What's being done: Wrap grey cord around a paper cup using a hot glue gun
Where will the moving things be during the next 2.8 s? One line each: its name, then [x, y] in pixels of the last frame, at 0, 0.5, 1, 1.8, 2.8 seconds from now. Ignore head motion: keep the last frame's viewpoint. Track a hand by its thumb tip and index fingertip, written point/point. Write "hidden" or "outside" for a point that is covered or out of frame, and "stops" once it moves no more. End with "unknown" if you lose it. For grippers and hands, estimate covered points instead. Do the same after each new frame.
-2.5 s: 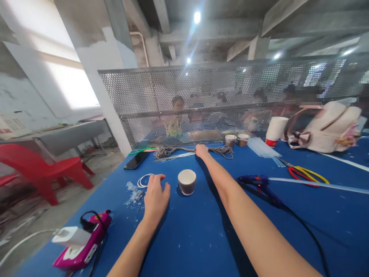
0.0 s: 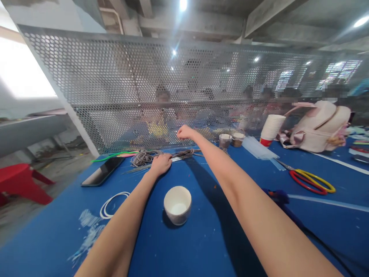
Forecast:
length of grey cord: [174, 143] [170, 145] [166, 148] [192, 124] [169, 146]
left hand: [174, 162]/[173, 158] [171, 152]/[169, 149] [170, 150]/[168, 150] [165, 150]/[163, 150] unknown
right hand: [177, 140]/[178, 137] [168, 150]/[170, 148] [165, 147]/[166, 145] [212, 107]/[215, 108] [169, 144]/[171, 142]

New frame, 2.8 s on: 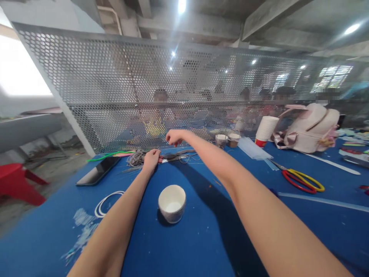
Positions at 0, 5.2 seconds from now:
length of grey cord: [166, 146] [264, 268]
right hand: [166, 144]/[168, 142] outside

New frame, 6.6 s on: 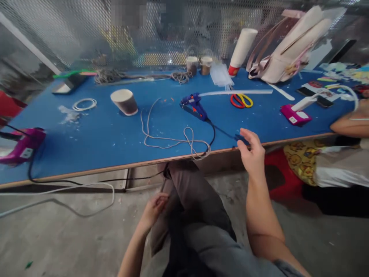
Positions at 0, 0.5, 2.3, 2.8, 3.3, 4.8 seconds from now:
length of grey cord: [170, 142] [170, 142] [170, 142] [170, 141] [167, 142] [175, 150]
left hand: [170, 198]/[169, 198] [158, 196]/[156, 195] unknown
right hand: [240, 142]/[239, 131] [257, 140]/[254, 135] [192, 148]/[189, 154] [145, 124]/[145, 124] [136, 117]/[139, 114] [149, 121]/[147, 120]

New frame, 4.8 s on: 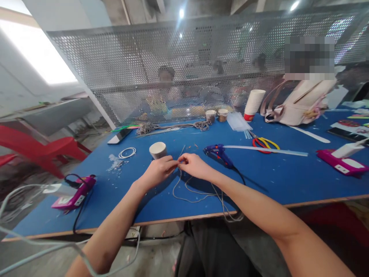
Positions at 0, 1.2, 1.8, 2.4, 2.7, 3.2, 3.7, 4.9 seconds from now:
paper cup wrapped in grey cord: [159, 152] [172, 154] [173, 153] [169, 153] [166, 157] [153, 157] [181, 142] [172, 137]
length of grey cord: [202, 196] [200, 195] [200, 196] [201, 193] [198, 191] [199, 194] [185, 174] [197, 167]
blue hot glue gun: [218, 154] [218, 154] [218, 154] [218, 154] [218, 154] [216, 153] [211, 148] hidden
left hand: [174, 165]/[179, 166] [173, 161]/[170, 152] [177, 160]/[176, 157] [172, 154]/[169, 155] [165, 157]/[162, 157] [152, 157]/[149, 158] [177, 142]/[177, 146] [167, 136]/[167, 137]
right hand: [179, 166]/[176, 165] [180, 151]/[180, 153] [179, 158]/[180, 156] [176, 159]/[174, 158] [198, 175]/[194, 175] [224, 158]/[220, 153] [211, 157]/[212, 157] unknown

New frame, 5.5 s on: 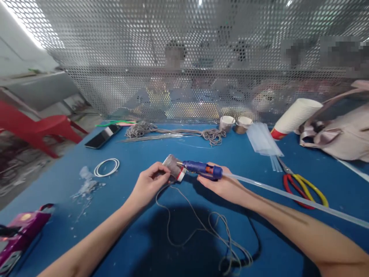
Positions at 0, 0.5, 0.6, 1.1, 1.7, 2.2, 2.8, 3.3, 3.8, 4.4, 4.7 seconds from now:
paper cup wrapped in grey cord: [174, 168] [171, 170] [173, 168] [174, 169] [174, 170] [174, 170] [174, 170] [174, 170] [173, 170] [160, 158] [161, 159]
blue hot glue gun: [204, 170] [207, 181] [207, 182] [202, 190] [201, 191] [202, 192] [201, 191] [203, 186] [205, 182] [200, 159] [209, 147]
left hand: [171, 174]/[169, 177] [170, 177]/[169, 179] [171, 178]/[171, 180] [172, 179]/[174, 183] [172, 180]/[174, 184] [172, 180]/[174, 184] [171, 180]/[173, 183] [170, 180]/[172, 184] [169, 180]/[170, 184] [160, 165]/[158, 168] [160, 165]/[157, 168]
right hand: [199, 178]/[204, 179] [203, 188]/[208, 189] [202, 190]/[207, 191] [199, 196]/[203, 196] [201, 196]/[203, 197] [203, 196]/[205, 197] [202, 195]/[205, 196] [201, 190]/[205, 193] [202, 188]/[208, 191] [203, 169]/[202, 159] [207, 153]/[201, 152]

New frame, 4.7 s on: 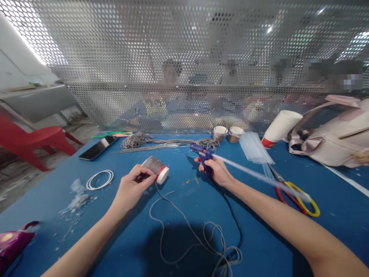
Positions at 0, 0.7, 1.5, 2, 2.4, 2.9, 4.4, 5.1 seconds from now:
paper cup wrapped in grey cord: [156, 169] [165, 179] [168, 177] [168, 177] [167, 184] [168, 190] stops
blue hot glue gun: [204, 157] [194, 159] stops
left hand: [155, 176]/[153, 179] [165, 184]/[164, 188] [169, 191]/[170, 192] [170, 195]/[172, 197] [168, 191]/[164, 175] [168, 193]/[170, 177] [175, 197]/[169, 180] [172, 197]/[168, 178]
right hand: [202, 163]/[197, 161] [194, 168]/[197, 162] [168, 199]/[169, 196] [175, 195]/[175, 199] [184, 185]/[177, 187] [181, 192]/[179, 196] [179, 196]/[176, 199] [180, 194]/[183, 195]

